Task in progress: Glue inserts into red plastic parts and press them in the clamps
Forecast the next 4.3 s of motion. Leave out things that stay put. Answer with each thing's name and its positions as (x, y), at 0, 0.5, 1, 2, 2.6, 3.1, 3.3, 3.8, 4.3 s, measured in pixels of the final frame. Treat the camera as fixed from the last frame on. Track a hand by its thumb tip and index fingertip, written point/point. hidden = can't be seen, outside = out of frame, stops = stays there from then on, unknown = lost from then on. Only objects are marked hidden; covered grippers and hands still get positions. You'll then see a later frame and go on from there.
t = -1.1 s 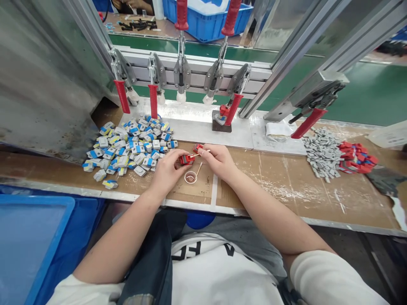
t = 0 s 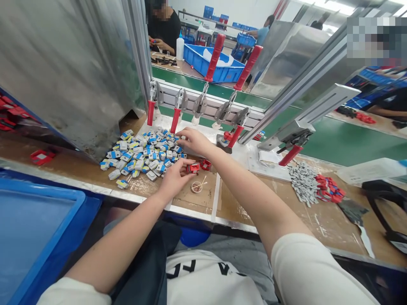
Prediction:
red plastic part: (193, 168) (193, 168) (194, 169) (194, 170) (192, 169) (196, 160) (209, 159) (233, 169) (241, 181)
thin wooden glue stick: (201, 185) hidden hidden (204, 169) (200, 185) (200, 185) hidden hidden hidden
grey and blue insert: hidden hidden hidden hidden (187, 142) (209, 147) (221, 153) (250, 164) (255, 183)
left hand: (195, 175)/(193, 165) (194, 175)/(195, 166) (195, 175)/(195, 166) (196, 175)/(196, 167) (195, 175)/(195, 165) (200, 166)/(197, 152) (213, 168)/(209, 154) (236, 170)/(232, 162) (250, 170)/(247, 183)
right hand: (177, 141)/(176, 138) (198, 186)/(208, 192) (200, 184)/(213, 192) (209, 163)/(220, 176) (182, 147)/(184, 143) (212, 146)/(205, 146) (223, 158)/(215, 154) (253, 170)/(242, 161) (260, 189)/(252, 179)

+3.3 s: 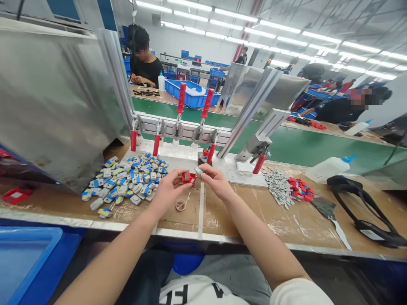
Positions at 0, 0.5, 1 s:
red plastic part: (188, 177) (209, 183) (219, 194)
grey and blue insert: (198, 170) (222, 177) (230, 194)
left hand: (192, 184)/(189, 172) (211, 184)/(208, 177) (224, 182)/(225, 195)
right hand: (199, 175)/(194, 172) (225, 183)/(216, 175) (233, 198)/(226, 190)

